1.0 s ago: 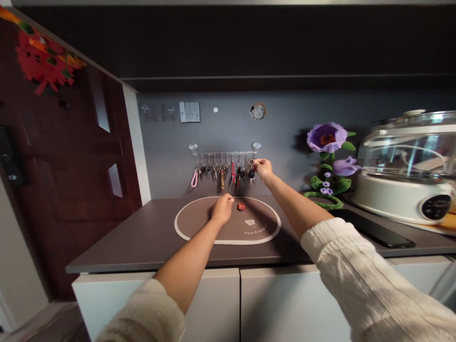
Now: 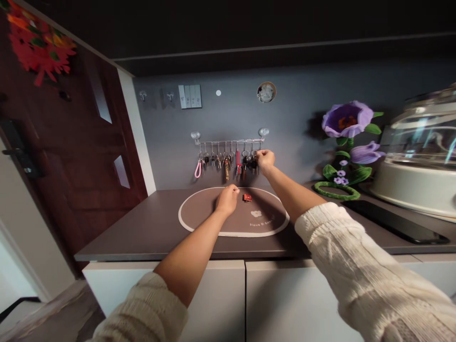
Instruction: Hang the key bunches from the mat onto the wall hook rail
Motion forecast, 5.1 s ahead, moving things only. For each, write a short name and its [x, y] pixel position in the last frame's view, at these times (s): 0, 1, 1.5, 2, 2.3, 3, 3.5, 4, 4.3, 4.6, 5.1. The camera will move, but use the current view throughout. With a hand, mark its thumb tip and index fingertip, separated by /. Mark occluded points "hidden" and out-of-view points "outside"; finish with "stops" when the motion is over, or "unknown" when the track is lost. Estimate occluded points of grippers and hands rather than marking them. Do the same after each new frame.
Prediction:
key with small red tag: [247, 198] [247, 198] [246, 198] [246, 198] [245, 198] [246, 198] [248, 194] [260, 176] [265, 159] stops

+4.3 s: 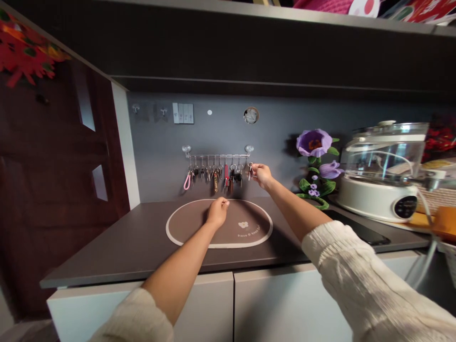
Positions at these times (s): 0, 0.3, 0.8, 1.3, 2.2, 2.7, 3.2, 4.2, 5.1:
keys with pink loop strap: [187, 181] [187, 181] [187, 181] [187, 181] [187, 181] [187, 181] [193, 172] [196, 153] [193, 228]
black key on large ring: [239, 176] [239, 176] [239, 176] [239, 176] [239, 176] [239, 176] [236, 171] [241, 153] [236, 207]
key with small red tag: [250, 173] [249, 170] [249, 173] [245, 172] [245, 172] [245, 172] [244, 169] hidden [222, 210]
keys with dark brown strap: [233, 178] [233, 178] [233, 178] [233, 178] [233, 178] [233, 178] [232, 176] [237, 165] [243, 214]
bunch of metal keys: [207, 175] [207, 175] [207, 175] [207, 175] [207, 175] [207, 175] [207, 173] [208, 159] [207, 213]
left hand: [227, 203]/[229, 206] [227, 203]/[229, 205] [226, 202]/[228, 206] [225, 201]/[227, 203] [200, 235]/[181, 194] [194, 191]/[180, 177] [207, 170]/[199, 169] [206, 152]/[197, 152] [214, 220]/[216, 207]
right hand: [251, 168]/[251, 167] [249, 165]/[250, 163] [248, 168]/[249, 167] [250, 179]/[252, 178] [234, 225]/[252, 189] [240, 184]/[250, 173] [229, 170]/[246, 166] [236, 152]/[246, 148] [213, 177]/[227, 170]

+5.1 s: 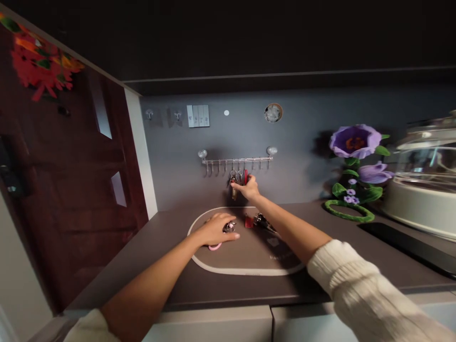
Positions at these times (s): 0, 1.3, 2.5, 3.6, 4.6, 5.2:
keys with tan patterned strap: [234, 188] [283, 231] stops
left hand: [238, 236]/[237, 219] [231, 217]/[230, 220] [196, 207]/[197, 236] [214, 215]/[216, 216] [217, 221]/[220, 220] [213, 213]/[216, 213]
right hand: [232, 184]/[246, 175] [252, 197]/[247, 194] [268, 204]/[270, 233] [230, 207]/[228, 208] [232, 213]/[228, 213] [232, 213]/[229, 213]

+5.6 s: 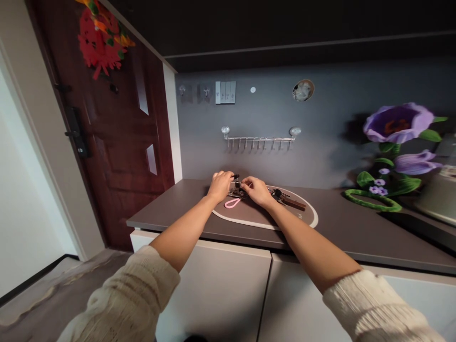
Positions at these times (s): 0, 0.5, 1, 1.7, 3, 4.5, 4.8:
small black-headed key: [236, 179] [239, 178] [239, 179] [243, 183] [236, 173] [229, 155] [227, 154]
left hand: [232, 178]/[234, 179] [236, 178]/[238, 177] [233, 176]/[237, 172] [238, 182]/[240, 183] [227, 170]/[230, 174] [217, 174]/[221, 177] [219, 176]/[222, 178]
right hand: [243, 185]/[241, 184] [243, 182]/[243, 182] [245, 180]/[244, 181] [246, 176]/[245, 180] [240, 168]/[240, 171] [233, 152]/[231, 152] [238, 153]/[236, 153]

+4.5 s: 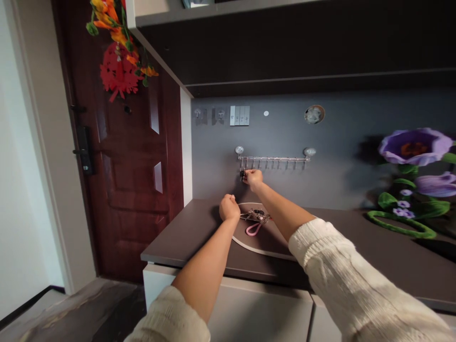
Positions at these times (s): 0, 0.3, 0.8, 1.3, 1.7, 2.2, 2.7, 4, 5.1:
bunch of metal keys: hidden hidden hidden [249, 215] [249, 215] [249, 213] [251, 210] [257, 206] [257, 209]
left hand: [232, 196]/[235, 199] [234, 198]/[237, 199] [243, 207]/[245, 208] [244, 213]/[244, 213] [242, 213]/[243, 215] [242, 208]/[243, 211] [243, 201]/[245, 203] [248, 201]/[251, 203] [252, 199]/[252, 201]
right hand: [246, 172]/[245, 172] [252, 173]/[250, 174] [261, 200]/[259, 200] [259, 210]/[257, 211] [258, 211]/[256, 211] [259, 211]/[256, 211] [256, 209]/[255, 208] [264, 197]/[262, 200] [259, 202]/[259, 203]

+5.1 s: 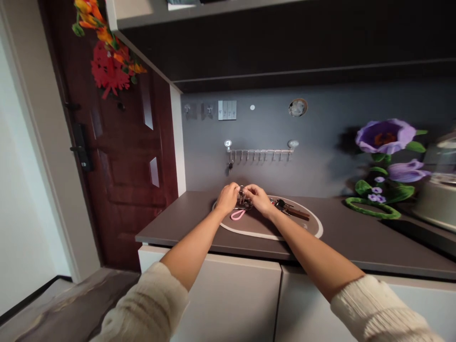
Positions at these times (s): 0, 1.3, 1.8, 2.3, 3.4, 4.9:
bunch of metal keys: [242, 197] [235, 165] [236, 168] stops
left hand: [238, 187]/[239, 190] [225, 192]/[227, 194] [225, 192]/[227, 193] [228, 191]/[229, 194] [242, 207]/[244, 207] [238, 192]/[240, 195]
right hand: [243, 190]/[244, 192] [238, 156]/[236, 159] [239, 161]/[238, 163] unknown

